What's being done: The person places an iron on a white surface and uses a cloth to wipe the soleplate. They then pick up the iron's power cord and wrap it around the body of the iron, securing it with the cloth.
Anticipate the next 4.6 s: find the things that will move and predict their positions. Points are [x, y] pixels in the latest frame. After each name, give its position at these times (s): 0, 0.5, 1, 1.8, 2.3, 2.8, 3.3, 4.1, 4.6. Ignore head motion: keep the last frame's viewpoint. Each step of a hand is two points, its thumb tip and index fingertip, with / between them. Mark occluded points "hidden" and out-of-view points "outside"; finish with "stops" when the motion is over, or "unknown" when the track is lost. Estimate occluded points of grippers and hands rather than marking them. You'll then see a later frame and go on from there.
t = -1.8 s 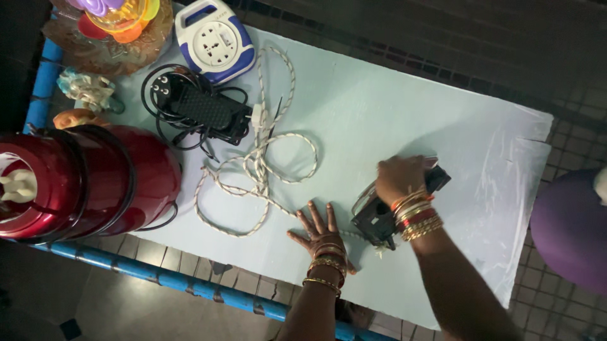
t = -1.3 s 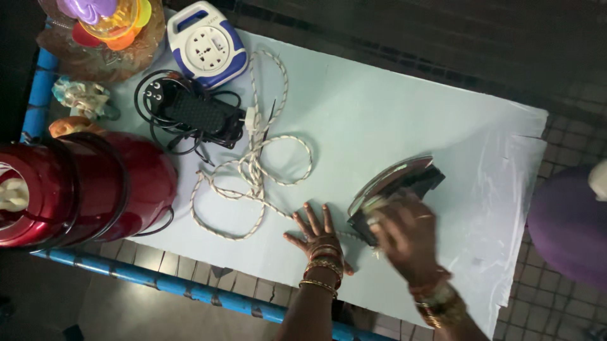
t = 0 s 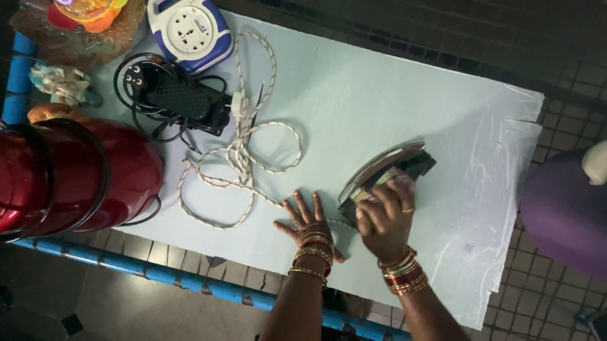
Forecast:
patterned grey-green cloth: [388, 184] [386, 176] [405, 154] [377, 182] [404, 148] [385, 178] [382, 178] [416, 181] [390, 171]
right hand: [361, 207]/[363, 204] [369, 196]/[371, 195] [392, 173]/[395, 170] [356, 207]/[359, 206] [399, 159]/[404, 157] [362, 200]/[367, 200] [361, 202]/[363, 201] [400, 197]/[410, 178] [388, 196]/[382, 175]

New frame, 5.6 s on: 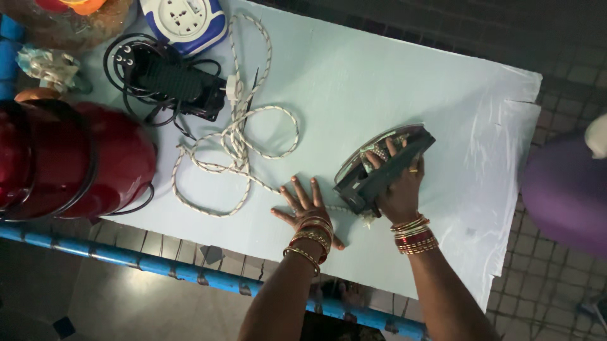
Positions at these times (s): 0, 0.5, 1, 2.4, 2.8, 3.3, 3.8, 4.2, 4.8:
black and chrome clothes iron: [382, 170] [382, 170] [382, 170] [381, 184] [382, 187] [377, 173] [375, 159] [374, 161] [375, 154]
patterned grey-green cloth: [377, 154] [376, 165] hidden [387, 193] [404, 191] [394, 183] [403, 167] [393, 170] [421, 159]
left hand: [343, 251]/[310, 179] [347, 252]/[314, 178] [345, 254]/[314, 180] [377, 225]/[354, 180] [383, 211]/[370, 188] [376, 197]/[357, 174] [371, 186]/[348, 158] [369, 188]/[357, 166] [363, 187]/[355, 166]
right hand: [372, 177]/[368, 155] [387, 192]/[381, 178] [383, 201]/[386, 191] [389, 198]/[390, 187] [403, 189]/[415, 180] [392, 194]/[394, 184] [405, 174]/[406, 165] [386, 185]/[388, 172] [429, 160]/[440, 135]

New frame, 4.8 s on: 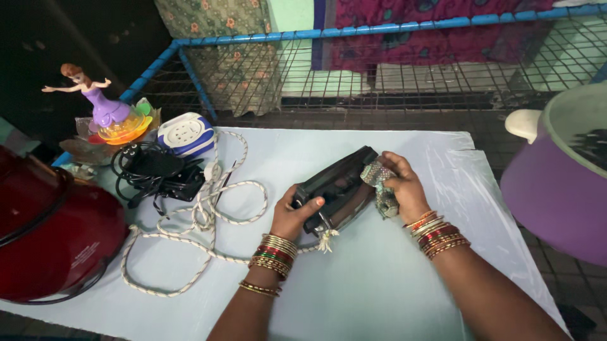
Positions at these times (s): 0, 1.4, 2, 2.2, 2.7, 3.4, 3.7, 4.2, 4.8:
black and chrome clothes iron: [339, 194] [331, 190] [324, 189] [320, 188] [318, 189] [320, 189] [316, 187] [319, 190] [322, 188]
patterned grey-green cloth: [380, 185] [375, 179] [323, 203] [331, 195] [337, 189] [367, 176] [308, 203] [354, 180] [320, 203]
left hand: [321, 200]/[314, 191] [292, 181]/[301, 190] [285, 179]/[302, 189] [284, 178]/[300, 190] [277, 177]/[295, 188] [280, 179]/[297, 193] [276, 179]/[293, 188] [280, 179]/[297, 190] [283, 180]/[298, 192]
right hand: [387, 182]/[385, 155] [382, 180]/[374, 166] [324, 229]/[326, 204] [342, 209]/[341, 187] [340, 204]/[343, 182] [370, 177]/[370, 161] [319, 227]/[317, 199] [358, 189]/[360, 168] [327, 220]/[325, 194]

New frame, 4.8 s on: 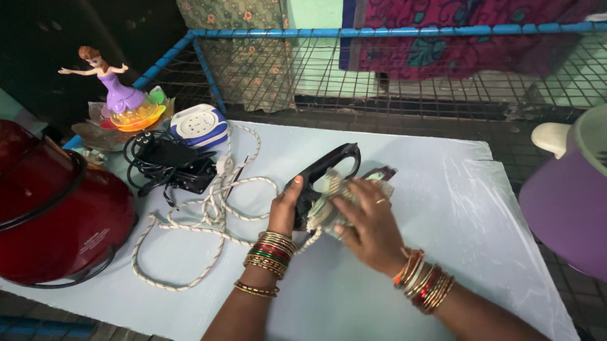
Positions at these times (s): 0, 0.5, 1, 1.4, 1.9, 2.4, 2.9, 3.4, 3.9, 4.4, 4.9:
black and chrome clothes iron: [334, 188] [330, 188] [337, 188] [331, 186] [333, 192] [331, 188] [330, 190] [331, 190] [332, 191] [339, 192] [348, 205]
patterned grey-green cloth: [334, 203] [359, 192] [385, 180] [332, 205] [381, 181] [334, 201] [370, 185] [350, 195] [370, 187] [395, 188] [403, 192]
right hand: [340, 221]/[340, 194] [368, 195]/[364, 179] [393, 177]/[390, 165] [339, 224]/[337, 198] [387, 181]/[388, 166] [343, 219]/[340, 194] [378, 189]/[374, 174] [354, 208]/[350, 187] [377, 192]/[373, 175] [406, 173]/[394, 163] [415, 171]/[405, 174]

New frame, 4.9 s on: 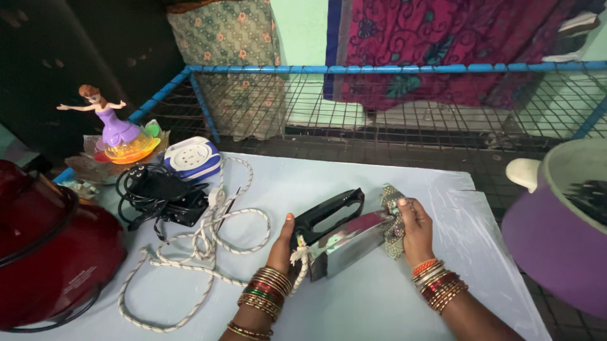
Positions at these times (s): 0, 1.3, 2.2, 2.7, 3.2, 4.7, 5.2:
black and chrome clothes iron: [340, 234] [343, 231] [344, 226] [346, 226] stops
patterned grey-green cloth: [392, 221] [328, 226] [319, 232] [321, 235] [328, 258] [331, 253] [335, 255]
left hand: [289, 216]/[313, 224] [311, 227]/[297, 212] [296, 218]/[301, 213] [298, 217]/[301, 213] stops
right hand: [402, 200]/[393, 203] [328, 253]/[331, 216] [328, 261]/[313, 232] [331, 260]/[317, 245] [332, 277]/[320, 266] [332, 272]/[319, 262] [332, 277]/[319, 268]

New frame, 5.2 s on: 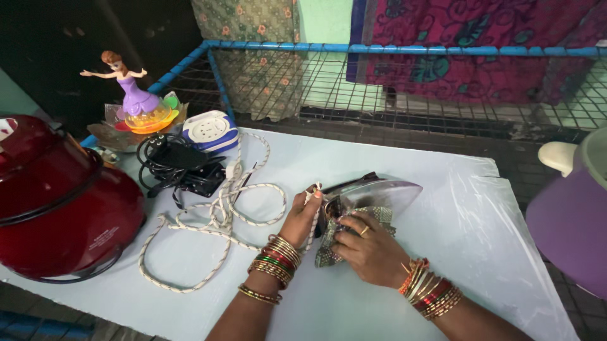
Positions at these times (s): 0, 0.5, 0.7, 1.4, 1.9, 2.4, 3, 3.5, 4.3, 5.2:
black and chrome clothes iron: [366, 203] [365, 206] [359, 208] [366, 203] [360, 205] [373, 205] [376, 224] [368, 223] [330, 216] [331, 201]
patterned grey-green cloth: [351, 232] [344, 208] [380, 191] [331, 214] [401, 193] [421, 196] [413, 212] [418, 195] [408, 224] [364, 232]
left hand: [318, 194]/[318, 190] [316, 193]/[318, 189] [317, 193]/[317, 188] [314, 195]/[319, 187] [303, 187]/[312, 193] [338, 220]/[333, 182] [345, 238]/[357, 200] [349, 226]/[340, 200] [319, 200]/[311, 192] [319, 200]/[320, 188]
right hand: [346, 253]/[334, 244] [353, 226]/[343, 198] [380, 204]/[390, 171] [340, 242]/[325, 212] [403, 185]/[407, 174] [428, 178]/[421, 183] [418, 198]/[410, 186] [429, 174]/[417, 174] [433, 191]/[401, 177] [377, 201]/[370, 197]

